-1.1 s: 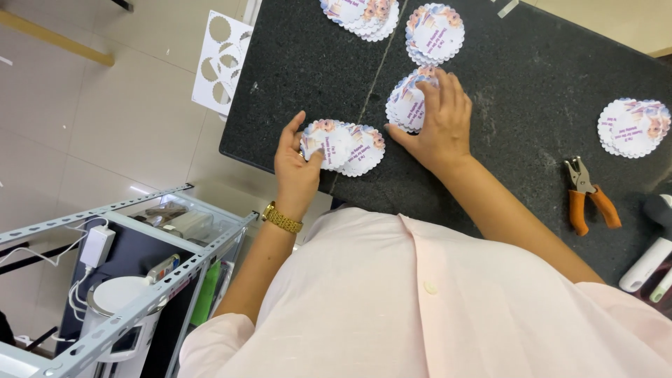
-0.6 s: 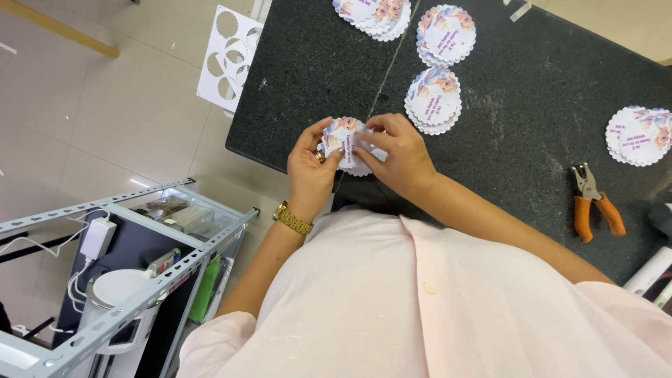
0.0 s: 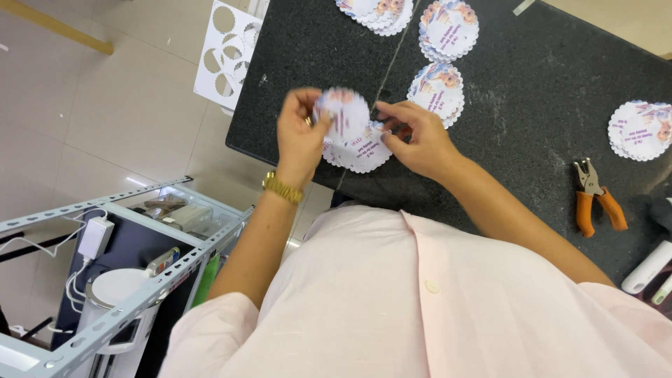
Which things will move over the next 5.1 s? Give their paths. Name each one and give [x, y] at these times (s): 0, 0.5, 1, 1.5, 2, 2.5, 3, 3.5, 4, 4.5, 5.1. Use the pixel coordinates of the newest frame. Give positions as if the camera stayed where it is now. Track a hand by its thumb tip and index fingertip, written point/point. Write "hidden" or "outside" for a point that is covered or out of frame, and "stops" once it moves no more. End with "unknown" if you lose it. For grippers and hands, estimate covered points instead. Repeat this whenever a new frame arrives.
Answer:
stack of scalloped floral tags: [355, 153] [355, 153] [355, 153] [339, 149] [331, 144] [327, 146] [334, 145] [330, 149] [334, 147] [331, 153] [324, 149]
scalloped floral paper tag: [341, 114] [345, 48] [345, 48] hidden hidden hidden hidden hidden hidden hidden hidden
scalloped floral paper tag: [364, 147] [368, 141] [363, 65] [351, 54] hidden hidden hidden hidden hidden hidden hidden
scalloped floral paper tag: hidden hidden [361, 143] [356, 141] [349, 64] [349, 64] hidden hidden hidden hidden hidden
scalloped floral paper tag: hidden hidden hidden hidden [352, 141] [339, 143] [345, 63] [346, 62] hidden hidden hidden
scalloped floral paper tag: hidden hidden hidden hidden hidden hidden [340, 141] [341, 142] [343, 61] [344, 60] hidden
scalloped floral paper tag: hidden hidden hidden hidden hidden hidden hidden hidden [342, 144] [348, 128] [341, 97]
left hand: [334, 116]/[319, 97] [351, 137]/[349, 95] [357, 168]/[345, 123] [347, 160]/[339, 128] [338, 157]/[329, 128] [327, 151]/[322, 129] [345, 166]/[315, 122] [338, 168]/[322, 131] [339, 170]/[323, 127] [341, 168]/[324, 129] [339, 171]/[310, 124]
right hand: [382, 141]/[373, 109] [374, 166]/[373, 118] [380, 63]/[379, 38] [378, 129]/[376, 120] [366, 133]/[361, 110] [344, 133]/[342, 102] [363, 63]/[371, 35] [350, 146]/[345, 122] [355, 95]/[361, 58] [363, 123]/[361, 115] [355, 97]/[350, 73]

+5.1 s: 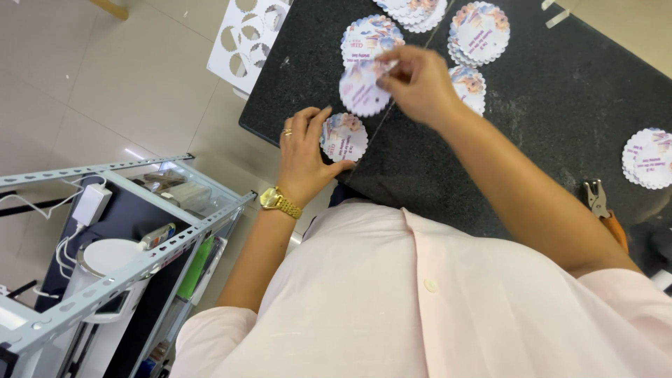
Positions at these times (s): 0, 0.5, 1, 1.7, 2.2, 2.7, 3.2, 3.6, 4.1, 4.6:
stack of scalloped floral tags: [343, 139] [334, 152] [332, 166] [338, 146] [345, 139] [343, 139] [336, 127] stops
scalloped floral paper tag: [364, 88] [372, 58] [372, 58] hidden hidden hidden hidden hidden hidden hidden
scalloped floral paper tag: [343, 138] [335, 151] [333, 165] [372, 57] [372, 57] hidden hidden hidden hidden hidden
scalloped floral paper tag: hidden hidden hidden [339, 145] [348, 142] [368, 56] stops
left hand: [354, 164]/[331, 112] [327, 163]/[306, 150] [313, 165]/[320, 165] [322, 163]/[312, 136] [330, 159]/[319, 131] [330, 146]/[319, 128] [446, 127]/[449, 97] [484, 156]/[503, 110] [482, 160]/[517, 132] [627, 226]/[658, 197]
right hand: [380, 90]/[377, 65] [347, 173]/[343, 131] [344, 167]/[346, 151] [357, 146]/[351, 104] [363, 141]/[363, 131] [369, 143]/[372, 111] [437, 127]/[480, 89] [463, 164]/[512, 134] [456, 272]/[496, 268] [441, 337]/[471, 331]

